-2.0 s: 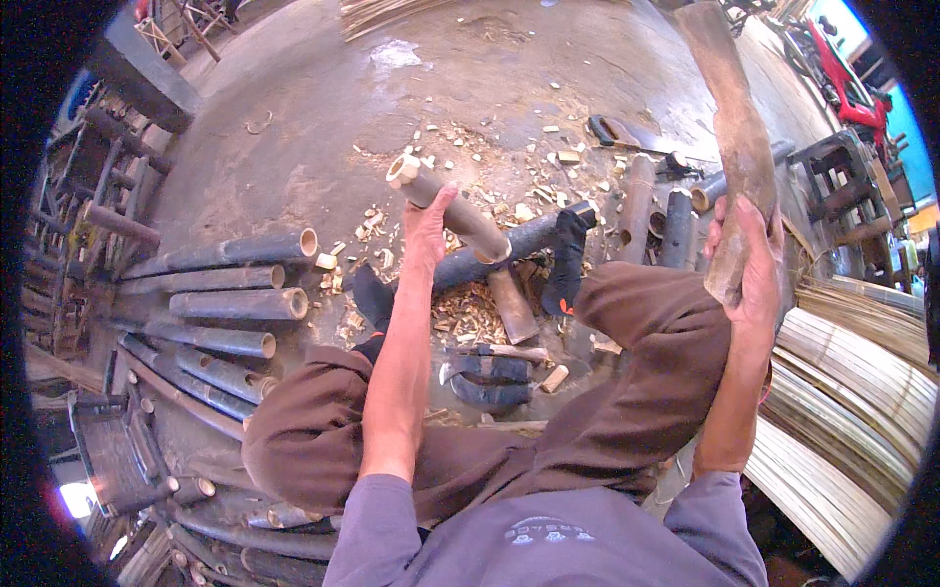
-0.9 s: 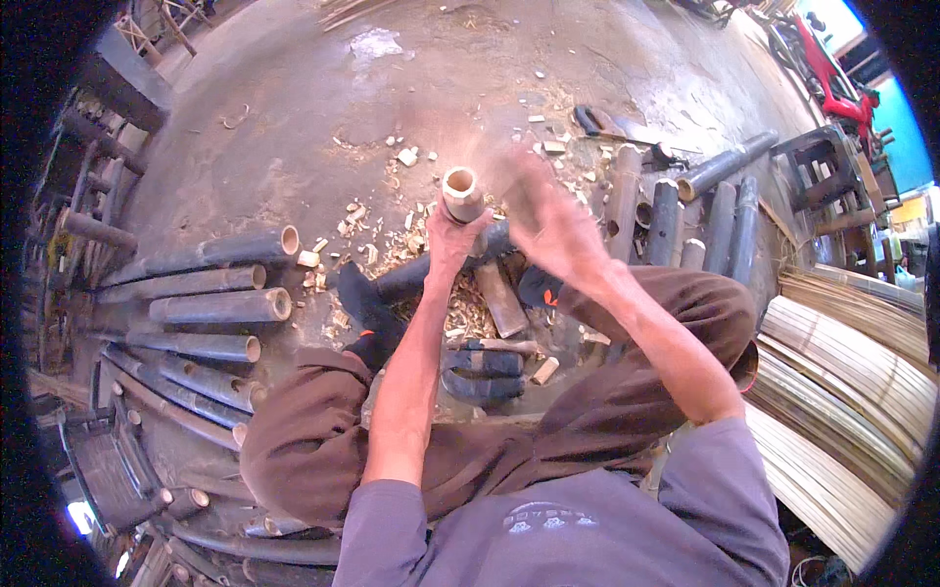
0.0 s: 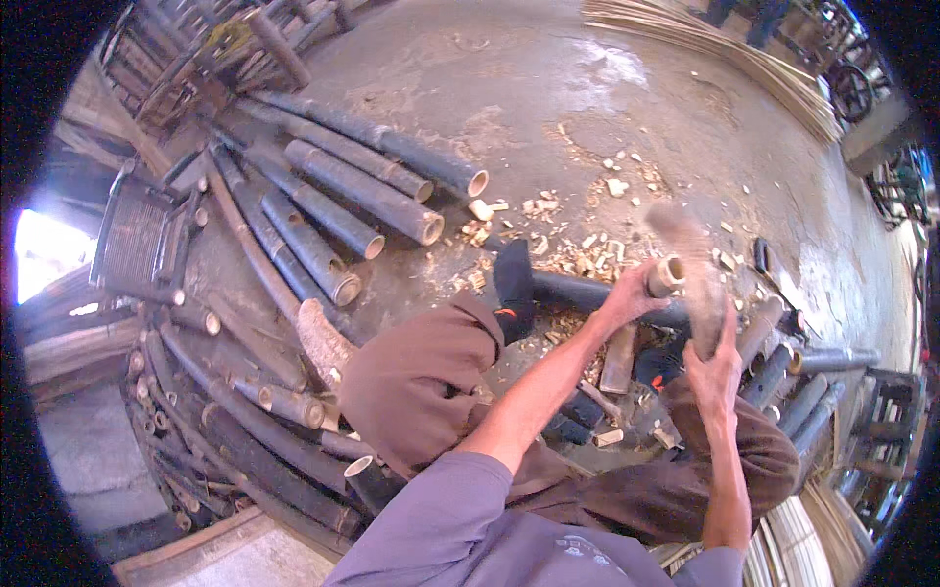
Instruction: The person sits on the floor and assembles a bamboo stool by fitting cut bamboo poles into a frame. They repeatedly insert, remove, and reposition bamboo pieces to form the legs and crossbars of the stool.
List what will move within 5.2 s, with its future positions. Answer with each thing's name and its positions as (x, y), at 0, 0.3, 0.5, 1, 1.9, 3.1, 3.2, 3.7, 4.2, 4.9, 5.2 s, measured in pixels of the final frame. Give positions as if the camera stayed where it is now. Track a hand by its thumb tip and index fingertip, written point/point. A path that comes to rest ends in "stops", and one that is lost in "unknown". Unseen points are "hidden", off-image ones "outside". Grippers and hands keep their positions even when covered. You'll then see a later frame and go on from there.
wooden club mallet: (696, 282) (702, 296) (647, 368) (569, 404) hidden (550, 425) (550, 425) (550, 425) (550, 425) (550, 425) (558, 427)
brown bamboo pole with scalloped end: (754, 335) (754, 335) (754, 335) (754, 335) (754, 335) (693, 231) (663, 227) (642, 238) (643, 236) stops
left hand: (662, 304)/(667, 266) (661, 305)/(663, 271) (575, 248)/(571, 243) (598, 179)/(590, 178) (663, 241)/(655, 231) (625, 139)/(634, 150) (585, 141)/(594, 155) (554, 211)/(564, 206) (573, 218)/(579, 206) (559, 215)/(563, 205) (566, 217)/(566, 205)
right hand: (693, 343)/(732, 295) (696, 360)/(736, 319) (641, 432)/(676, 390) (576, 443)/(587, 414) (663, 403)/(699, 407) (767, 360)/(797, 311) (763, 330)/(786, 281) (758, 296)/(765, 254) (767, 300)/(774, 266) (549, 443)/(559, 415) (553, 443)/(574, 416)

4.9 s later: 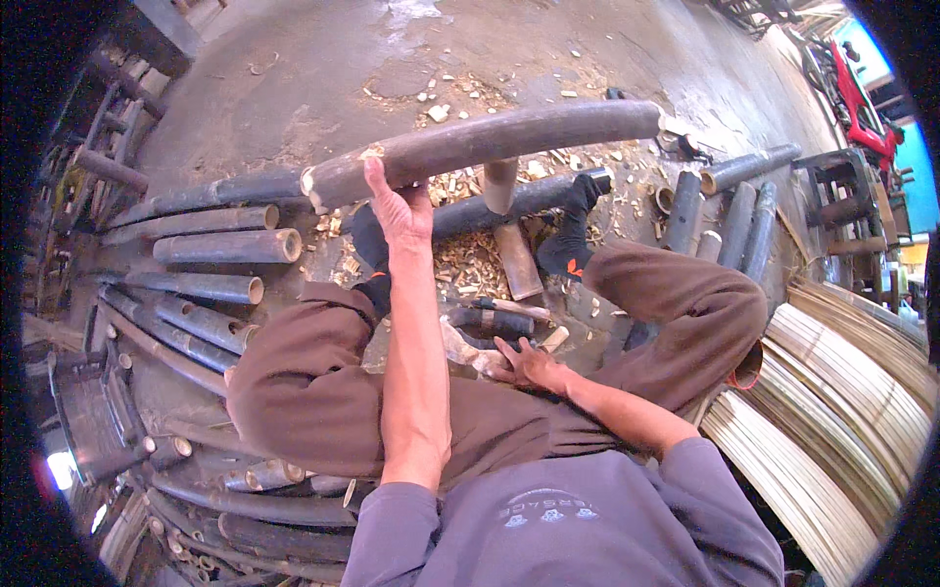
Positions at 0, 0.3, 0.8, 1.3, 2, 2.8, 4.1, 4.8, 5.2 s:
wooden club mallet: (479, 357) (495, 356) (620, 83) (521, 22) (503, 112) (513, 113) (546, 286) (513, 303) (513, 303)
short tan bamboo piece: (499, 185) (499, 185) (499, 185) (499, 185) (499, 185) (499, 185) (499, 185) (648, 119) (721, 95)
black bamboo pole with scalloped end: (485, 211) (485, 211) (485, 211) (485, 211) (485, 211) (485, 211) (485, 211) (490, 196) (649, 107)
brown bamboo pole with scalloped end: (485, 141) (487, 137) (491, 138) (490, 141) (489, 147) (497, 149) (504, 158) (518, 165) (728, 29)
left hand: (369, 160)/(378, 151) (377, 158)/(382, 150) (377, 162)/(377, 155) (385, 159)/(376, 159) (385, 160)/(385, 160) (388, 159)/(392, 158) (397, 170)/(401, 172) (427, 164)/(431, 148) (141, 390)/(129, 350)
right hand: (503, 376)/(499, 345) (503, 374)/(509, 339) (586, 175)/(637, 105) (543, 97)/(567, 18) (543, 163)/(545, 84) (552, 167)/(551, 92) (549, 346)/(572, 281) (519, 186)/(530, 165) (754, 85)/(746, 70)

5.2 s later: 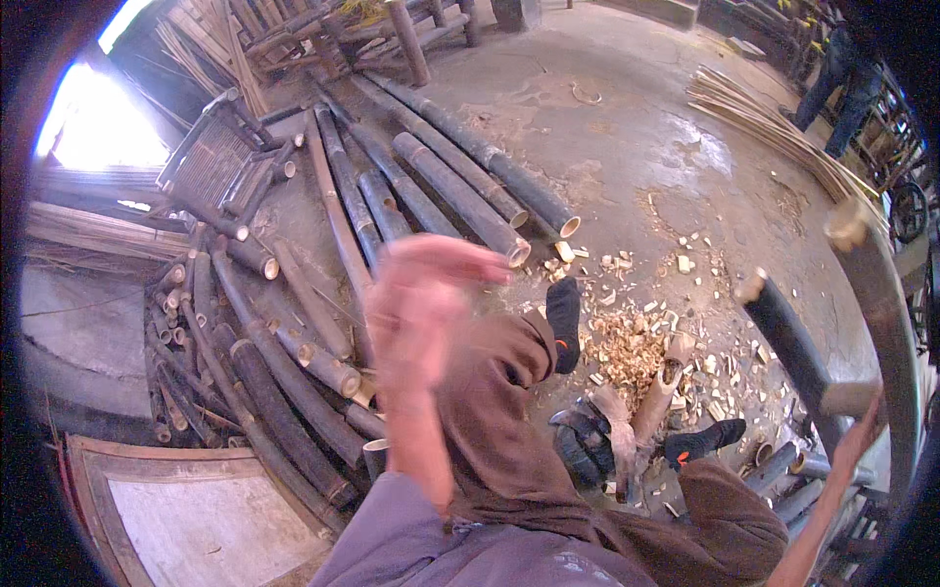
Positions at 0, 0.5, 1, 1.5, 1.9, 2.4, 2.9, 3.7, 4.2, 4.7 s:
short tan bamboo piece: (852, 399) (853, 471) (849, 482) (847, 481) (858, 484) (856, 504) (864, 475) (792, 336) (726, 334) (728, 334)
black bamboo pole with scalloped end: (805, 374) (823, 439) (826, 449) (827, 425) (842, 417) (853, 445) (852, 419) (679, 211) (631, 232) (634, 234)
brown bamboo pole with scalloped end: (891, 345) (905, 447) hidden (892, 476) hidden hidden hidden (833, 299) (786, 315) (783, 328)
grey bamboo pole with two holes: (460, 197) (460, 197) (486, 244) (476, 153) (542, 43) (680, 319) (656, 363) (678, 380) stops
left hand: (446, 287)/(458, 249) (506, 251)/(485, 267) (476, 237)/(495, 239) (460, 166)/(467, 159) (606, 89)/(553, 41) (654, 332)/(679, 294) (641, 378)/(662, 349) (717, 208)/(673, 155) (665, 260)/(632, 212) (664, 274)/(631, 227)
right hand: (876, 403)/(879, 388) (865, 477)/(884, 467) (856, 490)/(877, 485) (872, 486)/(869, 478) (880, 485)/(876, 483) unknown

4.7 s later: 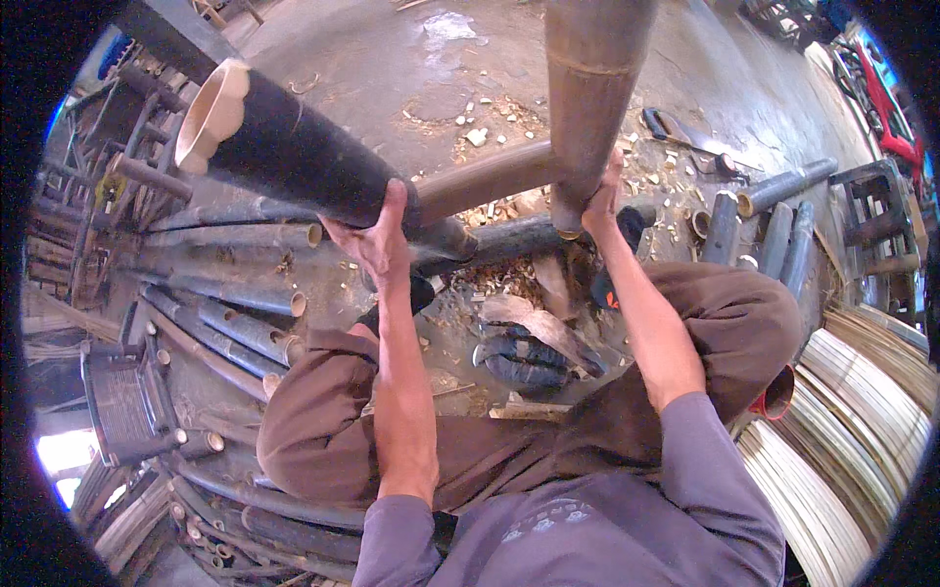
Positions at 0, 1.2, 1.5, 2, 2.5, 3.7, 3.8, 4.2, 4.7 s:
wooden club mallet: (543, 326) (523, 295) (526, 263) (546, 265) (610, 325) hidden hidden (748, 44) (725, 7)
short tan bamboo piece: (485, 179) (481, 194) (490, 216) (507, 232) (490, 249) (502, 240) (520, 230) (496, 204) (503, 153)
black bamboo pole with scalloped end: (345, 179) (357, 199) (362, 234) (372, 249) (353, 235) (372, 226) (388, 209) (379, 187) (389, 122)
brown bamboo pole with scalloped end: (587, 110) (575, 118) (590, 136) (625, 153) (621, 166) (632, 168) (652, 165) (598, 138) (592, 102)
left hand: (392, 185)/(336, 178) (315, 147)/(253, 139) (319, 194)/(251, 188) (360, 222)/(264, 212) (396, 212)/(286, 186) (401, 198)/(297, 170) (397, 195)/(296, 171) (338, 123)/(280, 101) (225, 39)/(262, 22)
right hand: (618, 154)/(583, 145) (539, 340)/(549, 334) (521, 291)/(527, 292) (538, 298)/(540, 299) (614, 397)/(626, 372) unknown

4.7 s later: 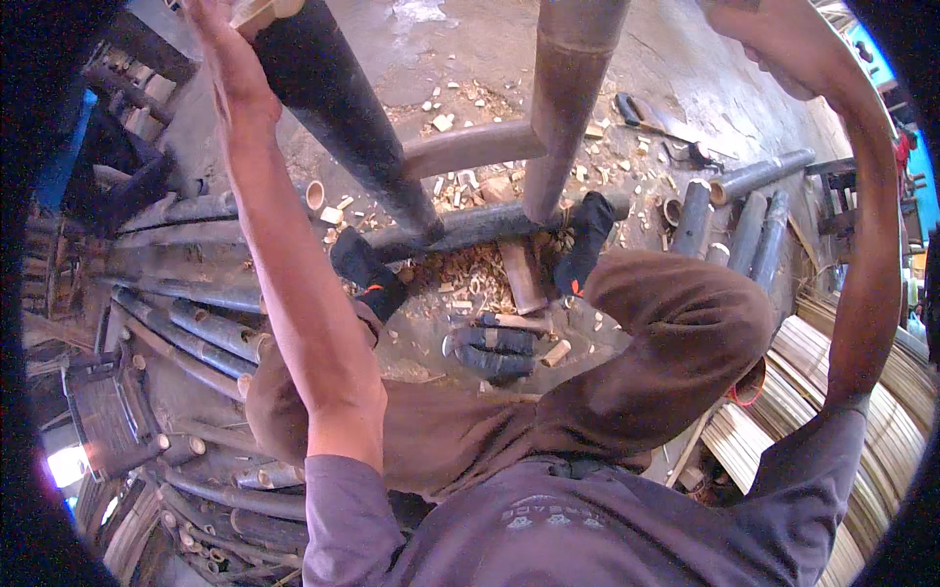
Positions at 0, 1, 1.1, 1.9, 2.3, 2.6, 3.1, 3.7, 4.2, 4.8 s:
wooden club mallet: (720, 6) (427, 256) (436, 274) (440, 235) (430, 216) (438, 230) hidden hidden hidden hidden
short tan bamboo piece: (472, 148) (501, 292) (502, 300) (517, 294) (520, 298) (516, 297) (455, 179) (463, 138) (464, 133) (464, 142)
black bamboo pole with scalloped end: (352, 117) (434, 391) (435, 385) (451, 376) (456, 376) (453, 377) (350, 162) (376, 134) (382, 130) (374, 142)
brown bamboo pole with scalloped end: (567, 95) (636, 326) (634, 327) (633, 309) (633, 309) (634, 309) (555, 110) (533, 81) (536, 84) (542, 88)
left hand: (181, 42)/(221, 18) (397, 563)/(411, 488) (397, 565)/(413, 489) (456, 521)/(445, 511) (459, 532)/(456, 510) (445, 558)/(460, 501) (360, 78)/(295, 63) (378, 40)/(352, 40) (382, 47)/(356, 44) (377, 47)/(348, 45)
right hand: (724, 32)/outside (506, 253)/(477, 212) (504, 253)/(476, 209) (500, 232)/(472, 198) (493, 225)/(472, 191) (507, 232)/(480, 200) unknown

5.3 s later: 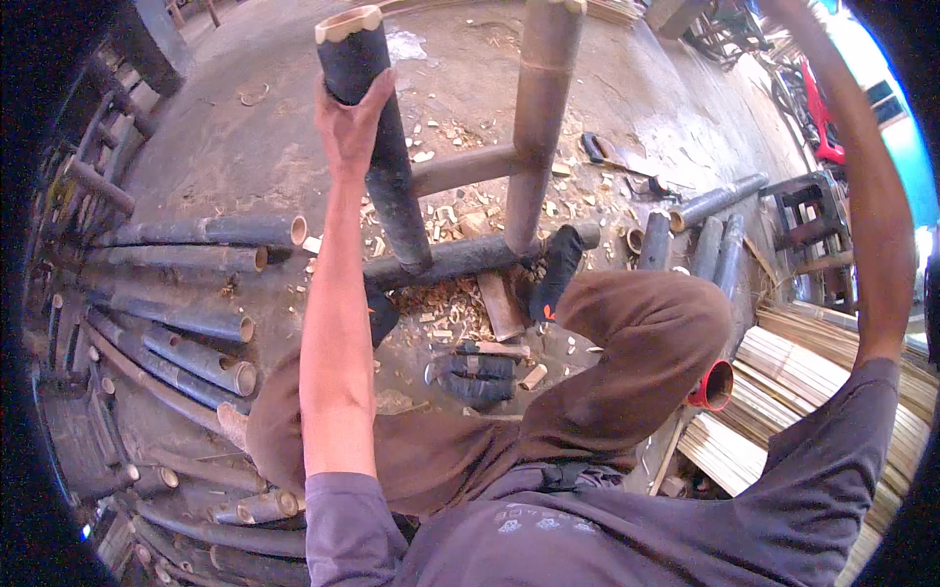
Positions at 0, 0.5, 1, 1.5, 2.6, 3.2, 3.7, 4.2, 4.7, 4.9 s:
wooden club mallet: hidden hidden (603, 17) outside hidden hidden hidden (591, 46) (611, 38) hidden
short tan bamboo piece: (464, 169) (438, 180) (458, 188) (400, 199) (384, 201) (388, 201) (391, 202) (426, 203) (427, 201) (431, 192)
black bamboo pole with scalloped end: (383, 164) (359, 178) (371, 181) (314, 197) (295, 183) (295, 186) (300, 184) (295, 196) (335, 195) (343, 183)
brown bamboo pole with scalloped end: (538, 125) (507, 132) (536, 139) (480, 143) (466, 152) (472, 150) (484, 145) (485, 151) (505, 148) (507, 140)
left hand: (384, 77)/(356, 75) (372, 86)/(343, 83) (361, 93)/(330, 85) (335, 86)/(250, 83) (511, 80)/(462, 61) (516, 90)/(467, 67) (521, 93)/(473, 70) (413, 94)/(341, 75) (337, 160)/(304, 158) (358, 141)/(318, 141)
right hand: (622, 16)/outside (610, 20)/outside (617, 57)/(625, 25) (532, 38)/outside (537, 17)/outside outside (628, 29)/outside (599, 84)/(606, 42) (576, 44)/outside outside

